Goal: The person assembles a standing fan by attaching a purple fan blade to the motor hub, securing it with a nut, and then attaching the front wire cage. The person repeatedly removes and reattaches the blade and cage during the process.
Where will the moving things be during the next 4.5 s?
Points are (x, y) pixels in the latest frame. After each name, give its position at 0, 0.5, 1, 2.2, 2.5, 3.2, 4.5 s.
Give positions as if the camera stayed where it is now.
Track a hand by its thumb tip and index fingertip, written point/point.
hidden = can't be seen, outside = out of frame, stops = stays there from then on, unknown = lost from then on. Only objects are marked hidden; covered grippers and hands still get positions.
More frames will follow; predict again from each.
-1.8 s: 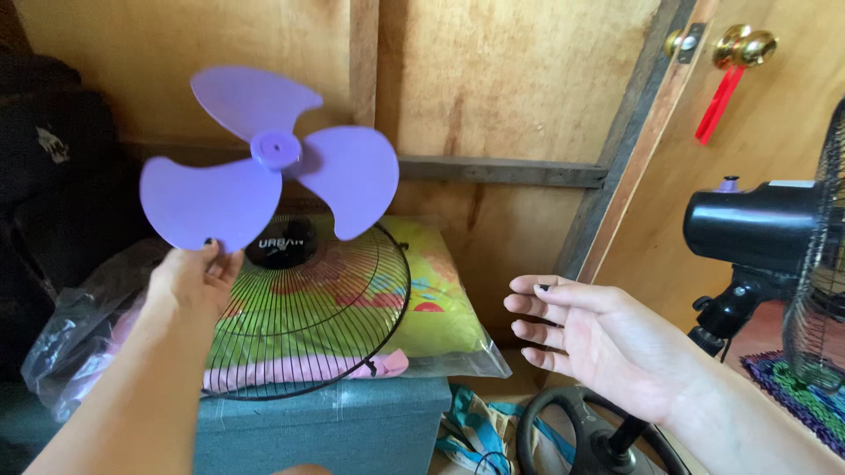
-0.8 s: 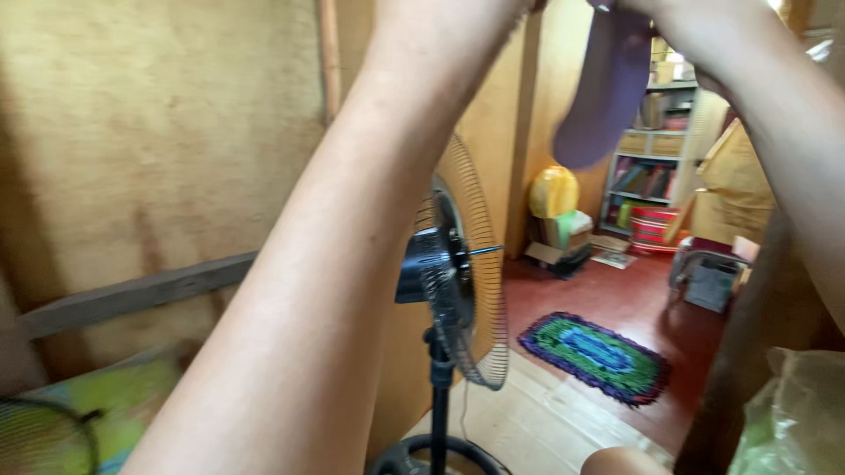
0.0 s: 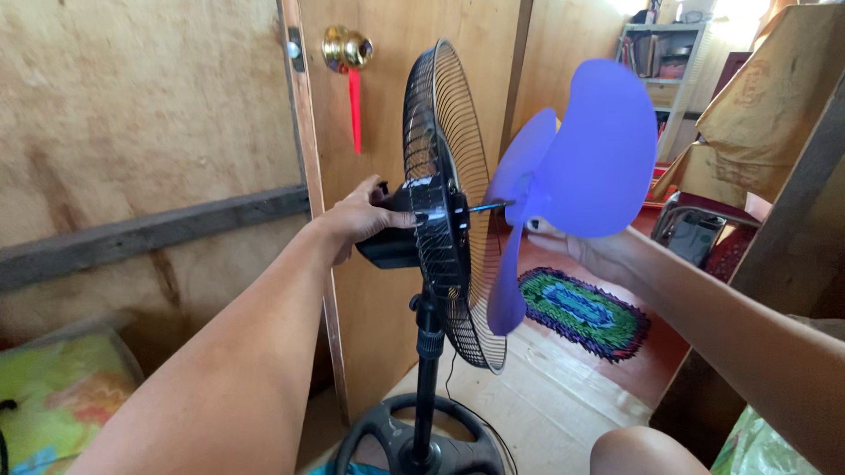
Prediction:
purple fan blade: (548, 191) (528, 200) (527, 208) (494, 212) (488, 210) (484, 203) (484, 203)
left hand: (418, 227)/(374, 174) (415, 227)/(379, 181) (414, 227)/(377, 180) (414, 232)/(383, 183) (417, 228)/(381, 180) (363, 217)/(330, 202) outside
right hand: (543, 214)/(529, 193) (536, 198)/(523, 198) (536, 217)/(521, 206) (508, 228)/(495, 175) (499, 230)/(495, 174) (557, 198)/(540, 197) (227, 344)/(203, 357)

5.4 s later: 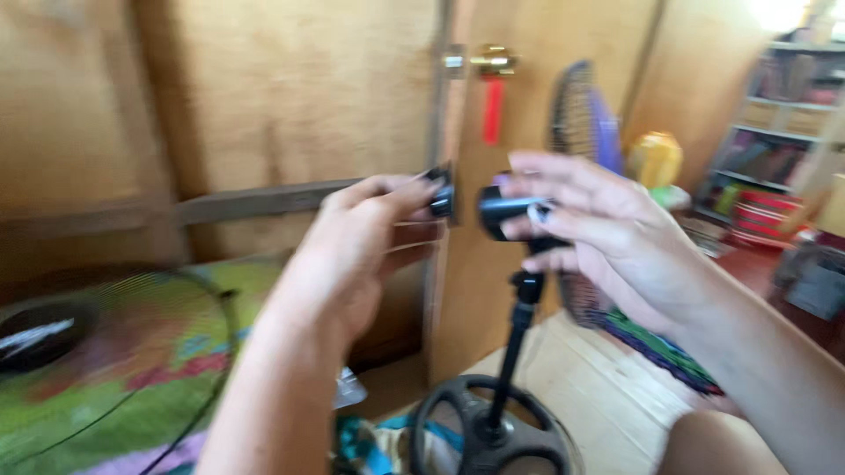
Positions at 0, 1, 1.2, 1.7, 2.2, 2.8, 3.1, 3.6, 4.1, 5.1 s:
purple fan blade: (607, 142) (593, 207) (591, 202) (587, 198) (585, 201) (579, 204) (579, 204) (579, 204) (586, 205) (594, 204)
black blade nut: (441, 194) (610, 206) (602, 200) (604, 196) (601, 199) stops
left hand: (413, 195)/(420, 201) (581, 182)/(549, 103) (579, 185)/(549, 106) (579, 184)/(548, 105) (577, 189)/(547, 111) (556, 148)/(538, 82) (530, 170)/(512, 108) (524, 177)/(512, 116) (572, 195)/(517, 118) (598, 203)/(541, 118)
right hand: (550, 220)/(517, 175) (613, 201)/(601, 198) (609, 207)/(596, 194) (608, 205)/(609, 185) (607, 187)/(605, 210) (622, 190)/(621, 201) (614, 197)/(608, 194) (611, 192)/(610, 207) (608, 194)/(606, 207) (612, 200)/(607, 212)

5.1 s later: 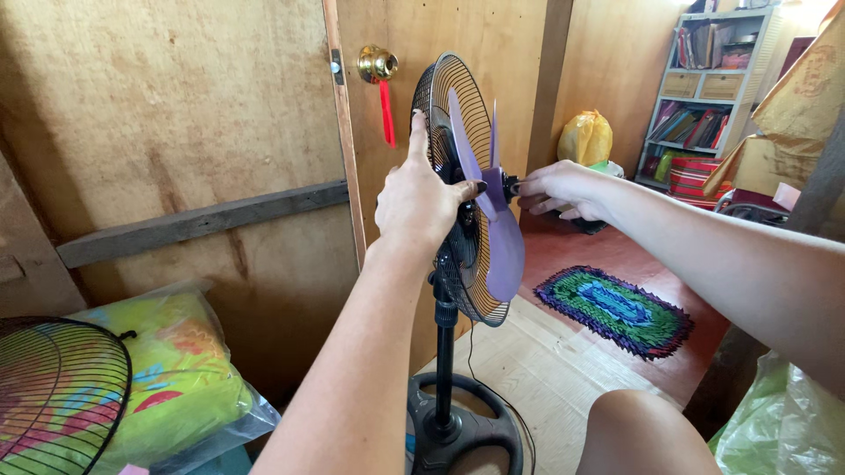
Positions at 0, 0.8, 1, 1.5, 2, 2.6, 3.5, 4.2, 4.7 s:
front wire fan cage: (55, 396) (55, 396) (55, 396) (55, 396) outside outside outside (507, 156) (506, 186)
left hand: (479, 192)/(412, 111) (474, 187)/(409, 109) (475, 188)/(409, 107) (418, 177)/(332, 129) outside outside unknown
right hand: (516, 183)/(518, 195) (517, 177)/(518, 189) (516, 176)/(517, 189) (552, 127)/(553, 130) (244, 271)/(233, 276) (174, 376)/(181, 382) (331, 173)/(326, 182) (594, 120)/(568, 131) (541, 153)/(526, 166)

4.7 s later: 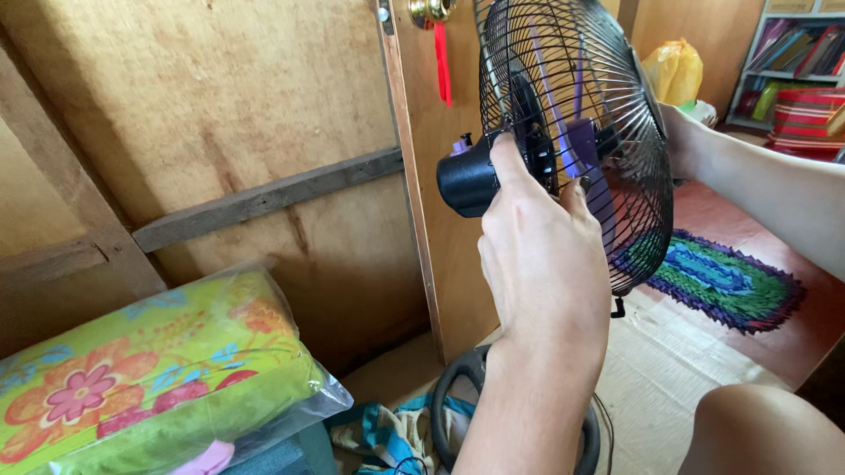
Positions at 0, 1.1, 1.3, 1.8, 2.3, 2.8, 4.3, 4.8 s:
front wire fan cage: (588, 145) (578, 152) (586, 155) (592, 163) stops
left hand: (574, 189)/(502, 142) (557, 212)/(513, 231) (524, 181)/(505, 207) (427, 145)/(473, 157) (397, 182)/(454, 178) (365, 193)/(406, 198) (404, 244)/(531, 352) (550, 254)/(514, 231)
right hand: (624, 102)/(605, 119) (676, 127)/(646, 158) (700, 118)/(663, 154) (794, 76)/(715, 120) outside/(794, 49) outside/(786, 130) (729, 29)/(762, 199) (718, 151)/(700, 176)

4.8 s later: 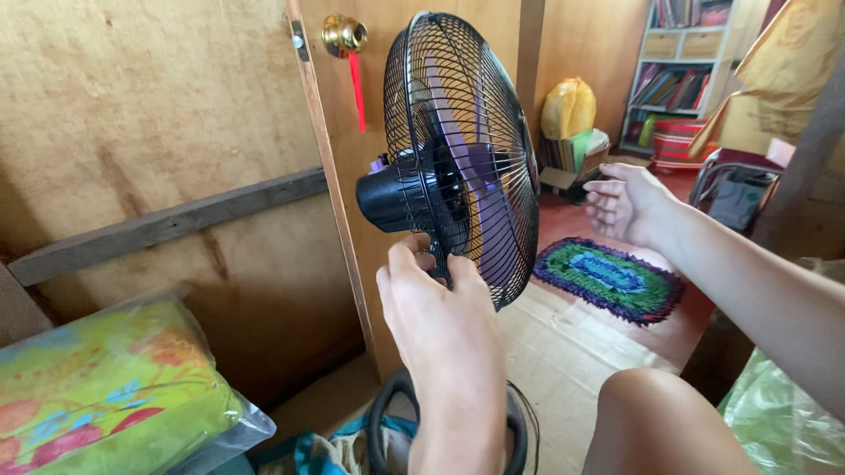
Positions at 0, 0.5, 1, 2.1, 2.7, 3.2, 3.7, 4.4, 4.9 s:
front wire fan cage: (475, 161) (477, 160) (480, 167) (93, 123) outside outside outside outside outside
left hand: (449, 255)/(418, 237) (447, 235)/(429, 229) (436, 232)/(435, 236) outside outside outside outside outside (438, 132)/(386, 95)
right hand: (599, 164)/(587, 186) (523, 190)/(503, 205) (535, 186)/(512, 199) (477, 32)/(435, 61) (263, 287)/(251, 299) (194, 363)/(191, 372) (159, 396)/(165, 399) (367, 196)/(353, 190) (538, 139)/(524, 141)

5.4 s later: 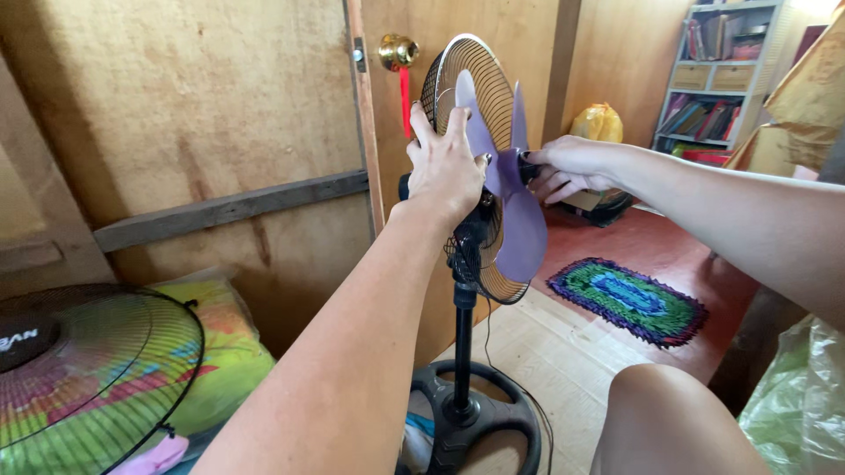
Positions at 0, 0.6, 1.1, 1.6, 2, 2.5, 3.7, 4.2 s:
left hand: (485, 162)/(465, 111) (483, 169)/(461, 120) (476, 155)/(458, 161) (476, 158)/(460, 163) (476, 161)/(458, 165) (473, 162)/(457, 166) (469, 168)/(459, 165) (470, 169)/(453, 169)
right hand: (529, 158)/(529, 171) (537, 159)/(540, 165) (533, 159)/(538, 165) (533, 160)/(537, 172) (535, 161)/(541, 172) (536, 158)/(538, 164) (537, 162)/(539, 165) (536, 178)/(531, 176)

